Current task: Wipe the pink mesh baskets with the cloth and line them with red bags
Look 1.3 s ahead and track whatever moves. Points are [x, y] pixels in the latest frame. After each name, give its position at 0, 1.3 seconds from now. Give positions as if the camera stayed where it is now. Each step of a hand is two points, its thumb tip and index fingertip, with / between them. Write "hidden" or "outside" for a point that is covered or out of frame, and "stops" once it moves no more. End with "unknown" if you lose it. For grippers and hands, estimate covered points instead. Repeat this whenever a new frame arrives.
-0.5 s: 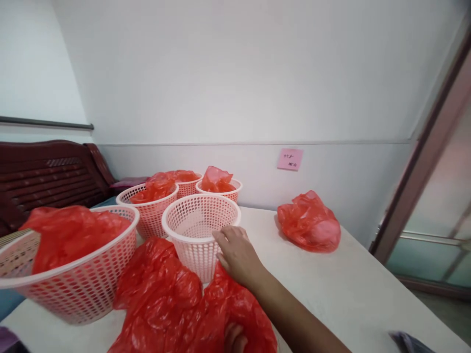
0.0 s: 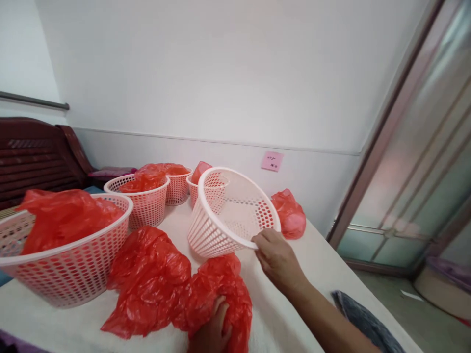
pink mesh basket: [230, 216] [271, 275]
crumpled red plastic bag: [219, 299] [203, 269]
crumpled red plastic bag: [147, 280] [146, 264]
left hand: [228, 324]/[229, 302] [169, 294]/[163, 274]
right hand: [258, 244]/[255, 249] [270, 301]/[271, 312]

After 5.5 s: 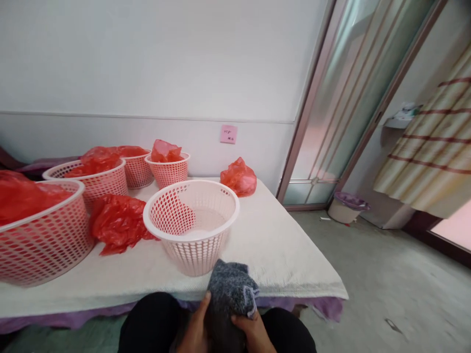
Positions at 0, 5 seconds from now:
blue-grey cloth: [230, 297] [154, 236]
right hand: [232, 317]/[229, 298] [161, 231]/[154, 222]

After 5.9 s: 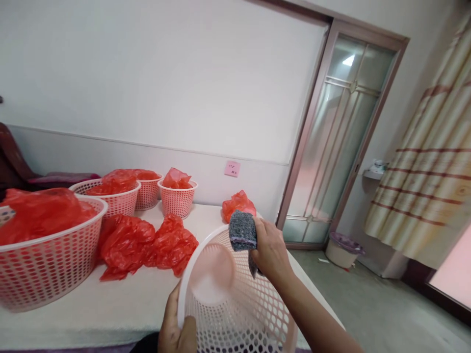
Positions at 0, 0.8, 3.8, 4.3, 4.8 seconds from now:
pink mesh basket: [235, 294] [223, 295] hidden [242, 322] [242, 319]
blue-grey cloth: [244, 235] [272, 281] [212, 305] [216, 332] [225, 339]
left hand: [193, 309]/[187, 278] [182, 306]/[175, 288] unknown
right hand: [256, 240]/[250, 219] [274, 262]/[273, 248] [202, 305]/[197, 293] outside outside

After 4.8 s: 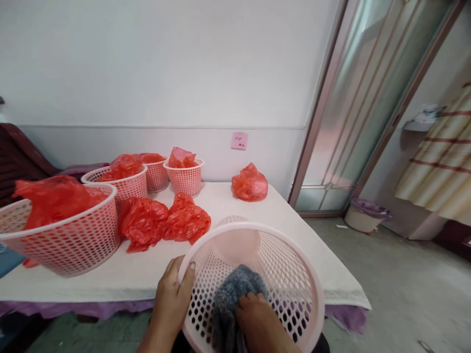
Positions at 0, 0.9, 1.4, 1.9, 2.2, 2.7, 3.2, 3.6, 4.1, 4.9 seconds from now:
pink mesh basket: [250, 284] [265, 289] [273, 292] [275, 290] [275, 289] [259, 279] [255, 281] [260, 284] [260, 284] [256, 284]
blue-grey cloth: [237, 297] [223, 279] [248, 283] [245, 275] [246, 277] [257, 297] [248, 297] [237, 299] [219, 300] [219, 280]
right hand: [240, 321]/[235, 324] [222, 304]/[217, 278] [258, 297]/[249, 300] [240, 282]/[229, 267] [253, 285]/[242, 282] [273, 313]/[264, 316] [253, 312]/[248, 316] [245, 319]/[228, 301] [219, 341]/[213, 315] [229, 282]/[223, 275]

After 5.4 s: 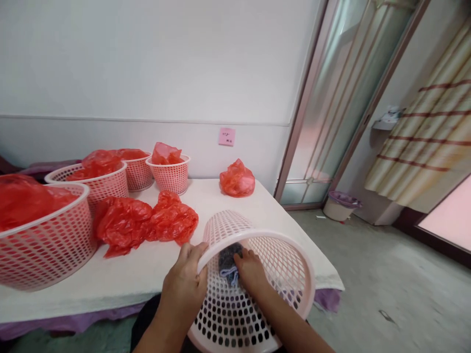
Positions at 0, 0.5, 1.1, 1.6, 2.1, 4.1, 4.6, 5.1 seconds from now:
pink mesh basket: [249, 282] [253, 282] [243, 275] [249, 278] [250, 278] hidden hidden hidden
blue-grey cloth: [230, 263] [226, 272] [235, 309] [237, 236] [226, 250] [236, 238] [231, 248] [225, 257]
left hand: [202, 263]/[209, 245] [205, 263]/[212, 246] [194, 242]/[197, 236] [202, 271]/[206, 261] [196, 285]/[199, 269] unknown
right hand: [243, 261]/[238, 258] [228, 290]/[223, 285] [231, 319]/[230, 328] [244, 220]/[242, 218] [202, 248]/[204, 244] [229, 230]/[225, 226] unknown

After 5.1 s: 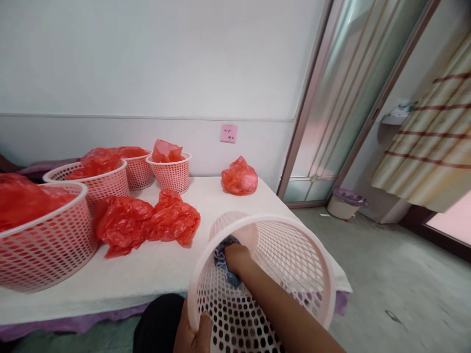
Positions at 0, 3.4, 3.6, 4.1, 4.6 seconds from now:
pink mesh basket: hidden [202, 272] [218, 268] [233, 279] [246, 290]
blue-grey cloth: [227, 258] [203, 290] [225, 265] [227, 232] [209, 296]
right hand: [222, 257]/[224, 252] [206, 310]/[208, 310] [235, 261]/[227, 260] [229, 227]/[227, 220] [213, 330]/[202, 316]

